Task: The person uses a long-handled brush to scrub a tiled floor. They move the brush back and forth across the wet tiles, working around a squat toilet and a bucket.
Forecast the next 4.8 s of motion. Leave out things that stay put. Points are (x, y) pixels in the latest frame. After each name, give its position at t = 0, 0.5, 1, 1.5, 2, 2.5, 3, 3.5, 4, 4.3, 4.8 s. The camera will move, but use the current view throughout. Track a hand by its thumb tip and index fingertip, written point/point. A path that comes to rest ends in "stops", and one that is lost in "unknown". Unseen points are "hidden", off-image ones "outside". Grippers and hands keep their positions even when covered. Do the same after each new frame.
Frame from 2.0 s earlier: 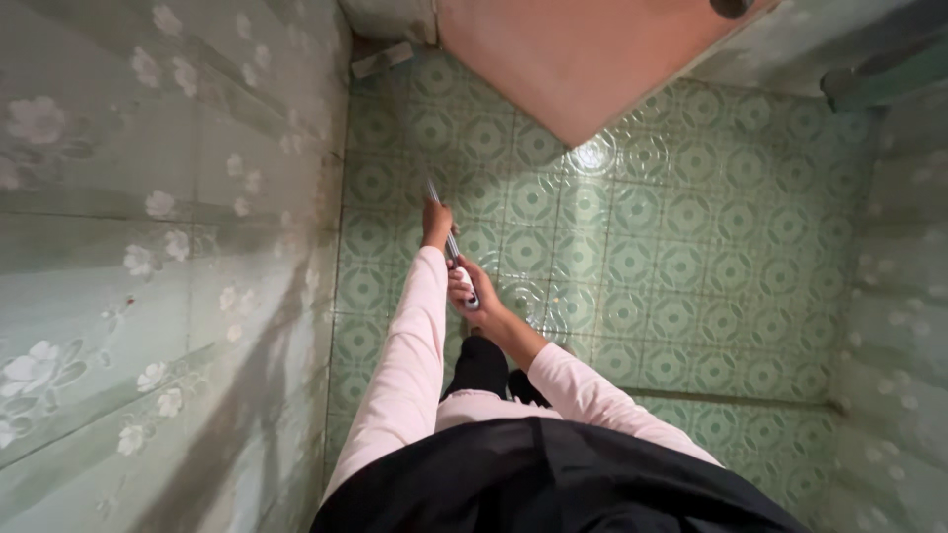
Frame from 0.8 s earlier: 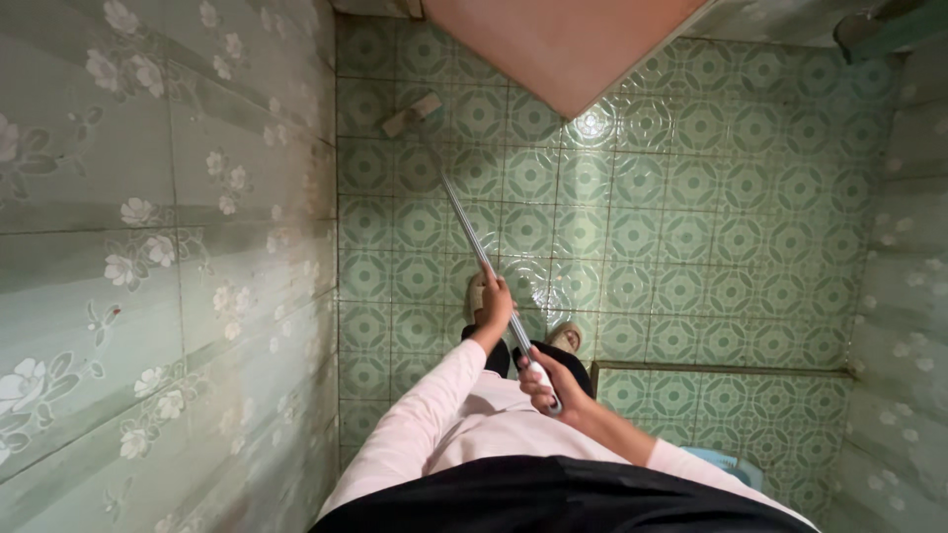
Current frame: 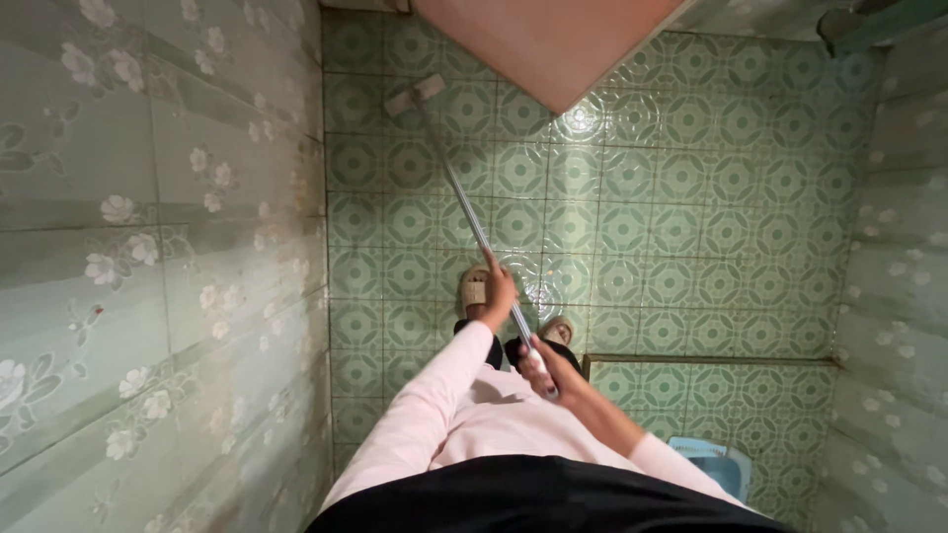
long-handled scrub brush: (472, 222) (467, 180) (472, 186) (449, 229) (427, 180) (432, 168) (424, 209) (374, 165) (409, 231) (401, 203) (455, 238)
left hand: (504, 264)/(479, 241) (495, 221)/(469, 193) (494, 230)/(473, 200) (487, 268)/(459, 245) (454, 199)/(428, 176) (460, 184)/(431, 162) (447, 251)/(424, 231) (387, 202)/(378, 200) (430, 264)/(415, 257) (419, 228)/(410, 226) (484, 272)/(469, 266)
right hand: (535, 337)/(527, 353) (521, 291)/(507, 301) (514, 301)/(508, 319) (520, 332)/(516, 355) (478, 271)/(484, 296) (494, 250)/(483, 266) (460, 325)/(458, 346) (385, 274)/(373, 297) (446, 337)/(443, 361) (435, 298)/(432, 325) (517, 345)/(522, 361)

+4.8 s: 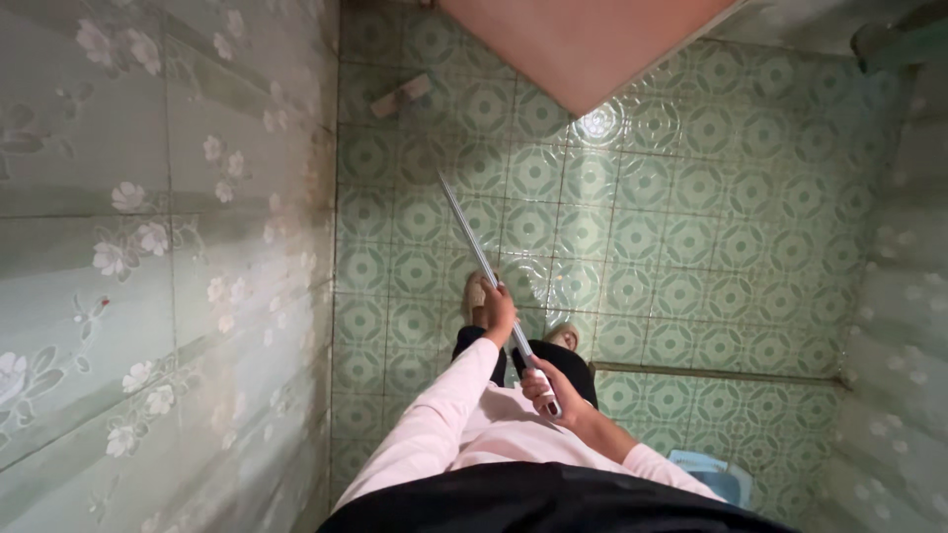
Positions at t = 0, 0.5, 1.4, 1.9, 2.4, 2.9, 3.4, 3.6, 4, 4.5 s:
long-handled scrub brush: (472, 240) (420, 165) (427, 204) (408, 172) (473, 245) (438, 213) (474, 306) (467, 271) (530, 253) (478, 161)
left hand: (500, 275)/(485, 269) (438, 187)/(423, 181) (457, 237)/(435, 223) (428, 180)/(415, 178) (506, 279)/(478, 267) (460, 232)/(435, 224) (512, 326)/(493, 321) (514, 285)/(490, 275) (581, 277)/(555, 260) (507, 177)/(506, 141)
right hand: (532, 353)/(537, 370) (445, 266)/(446, 284) (465, 318)/(469, 344) (438, 270)/(440, 293) (533, 353)/(540, 381) (491, 305)/(489, 323) (564, 393)/(561, 401) (554, 348)/(548, 329) (636, 349)/(629, 324) (574, 180)/(557, 162)

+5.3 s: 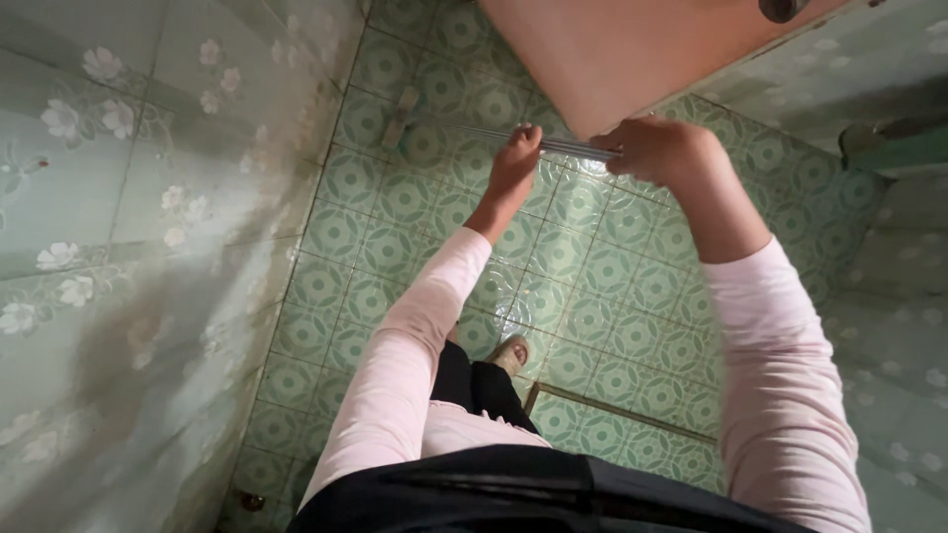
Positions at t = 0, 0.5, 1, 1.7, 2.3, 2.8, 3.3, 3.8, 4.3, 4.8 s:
long-handled scrub brush: (498, 138) (492, 179) (517, 253) (611, 337) (708, 374) (589, 319) (653, 341) (486, 305) (551, 326) (285, 324)
left hand: (536, 141)/(534, 141) (515, 198)/(523, 188) (535, 268)/(539, 254) (612, 336)/(623, 329) (699, 353)/(709, 348) (602, 317)/(614, 304) (654, 330)/(661, 323) (514, 300)/(525, 288) (586, 266)/(574, 257) (361, 242)/(350, 248)
right hand: (614, 165)/(590, 144) (585, 251)/(571, 222) (584, 345)/(577, 315) (693, 420)/(675, 384) (840, 460)/(835, 438) (681, 384)/(675, 370) (787, 394)/(796, 412) (596, 364)/(594, 356) (701, 291)/(718, 291) (185, 254)/(196, 228)

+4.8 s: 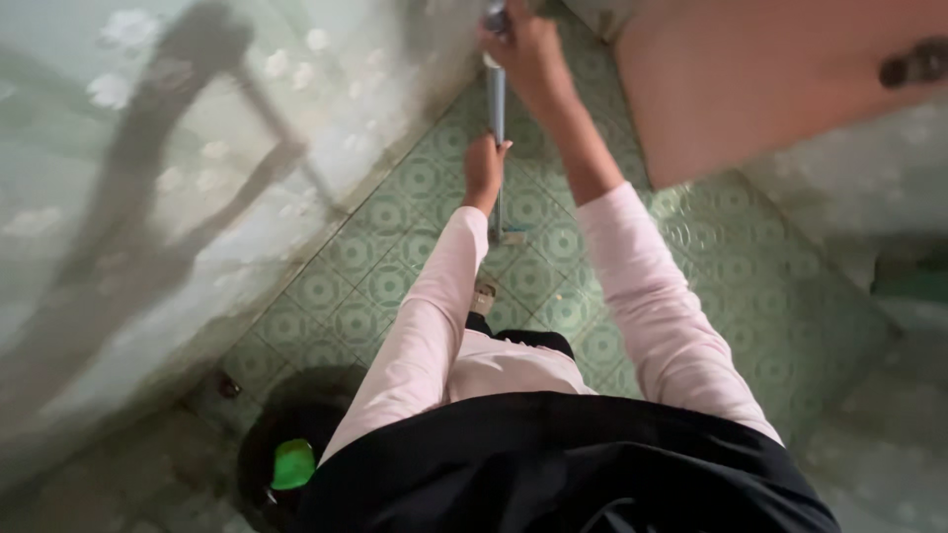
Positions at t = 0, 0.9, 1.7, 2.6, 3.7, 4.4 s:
long-handled scrub brush: (498, 124) (327, 89) (351, 89) stops
left hand: (512, 140)/(498, 143) (345, 87)/(332, 93) (359, 77)/(347, 89) (489, 153)/(485, 153) (585, 193)/(572, 200) (524, 276)/(524, 279)
right hand: (484, 32)/(498, 20) (409, 87)/(403, 60) (443, 121)/(441, 103) (590, 184)/(589, 178) (608, 233)/(598, 243) (586, 306)/(575, 310)

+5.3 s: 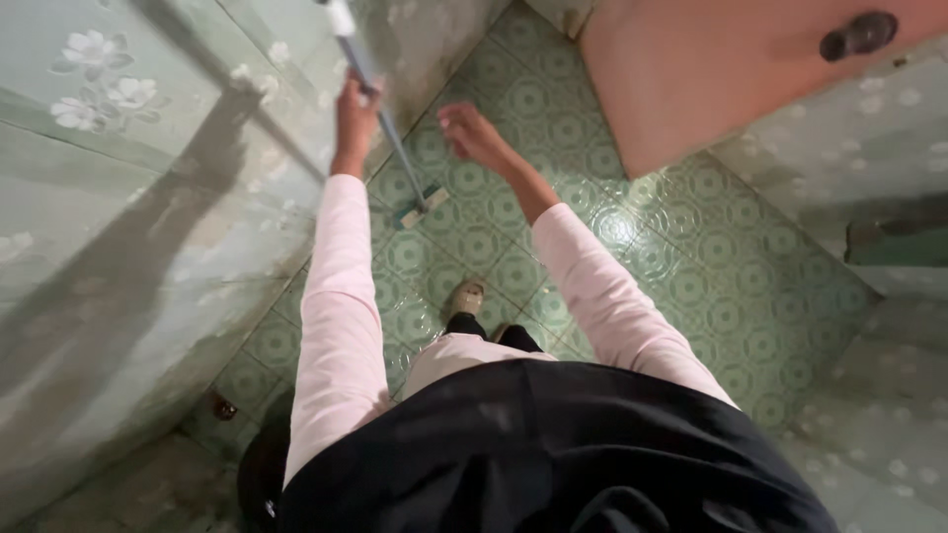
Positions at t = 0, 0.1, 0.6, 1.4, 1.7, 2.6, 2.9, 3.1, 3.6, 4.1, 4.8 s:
long-handled scrub brush: (376, 104) (423, 114) (538, 218) (499, 268) (471, 261) (493, 247) (541, 280) (557, 282) (521, 212) (563, 231) (602, 328)
left hand: (381, 82)/(367, 66) (429, 112)/(427, 99) (551, 225)/(565, 200) (529, 302)/(536, 296) (501, 293)/(506, 284) (524, 293)/(527, 290) (576, 327)/(577, 328) (585, 334)/(588, 333) (537, 251)/(538, 244) (561, 279)/(565, 277) (599, 389)/(600, 386)
right hand: (446, 116)/(440, 116) (484, 111)/(473, 109) (614, 206)/(584, 221) (556, 313)/(553, 325) (517, 316)/(515, 322) (545, 321)/(534, 305) (602, 361)/(588, 345) (609, 363)/(596, 346) (548, 288)/(540, 284) (565, 318)/(555, 323) (592, 420)/(579, 425)

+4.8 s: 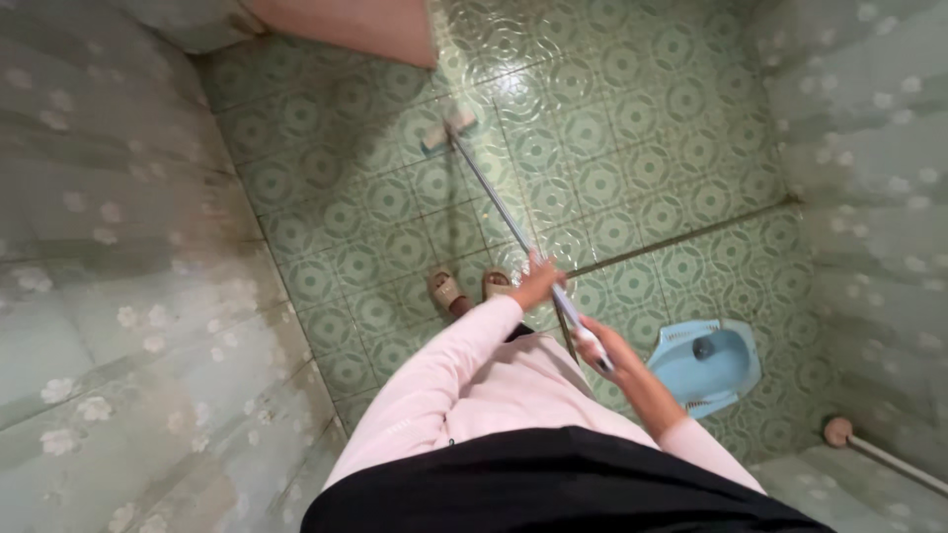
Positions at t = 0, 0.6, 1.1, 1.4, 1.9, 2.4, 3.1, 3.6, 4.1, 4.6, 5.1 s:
long-handled scrub brush: (518, 237) (554, 250) (527, 169) (566, 246) (577, 195) (610, 253) (584, 271) (579, 209) (607, 253) (602, 235) (617, 267)
left hand: (566, 280)/(566, 276) (590, 303)/(591, 297) (549, 224)/(552, 221) (591, 303)/(598, 296) (589, 242)/(586, 237) (615, 297)/(615, 282) (580, 312)/(582, 308) (567, 248)/(570, 246) (597, 295)/(599, 293) (590, 281)/(594, 283) (603, 311)/(606, 310)
right hand: (580, 314)/(574, 330) (603, 332)/(599, 345) (559, 250)/(553, 251) (604, 332)/(596, 316) (611, 262)/(594, 252) (644, 339)/(637, 310) (596, 347)/(601, 354) (572, 277)/(582, 287) (623, 320)/(627, 330) (593, 320)/(603, 331) (624, 343)/(631, 351)

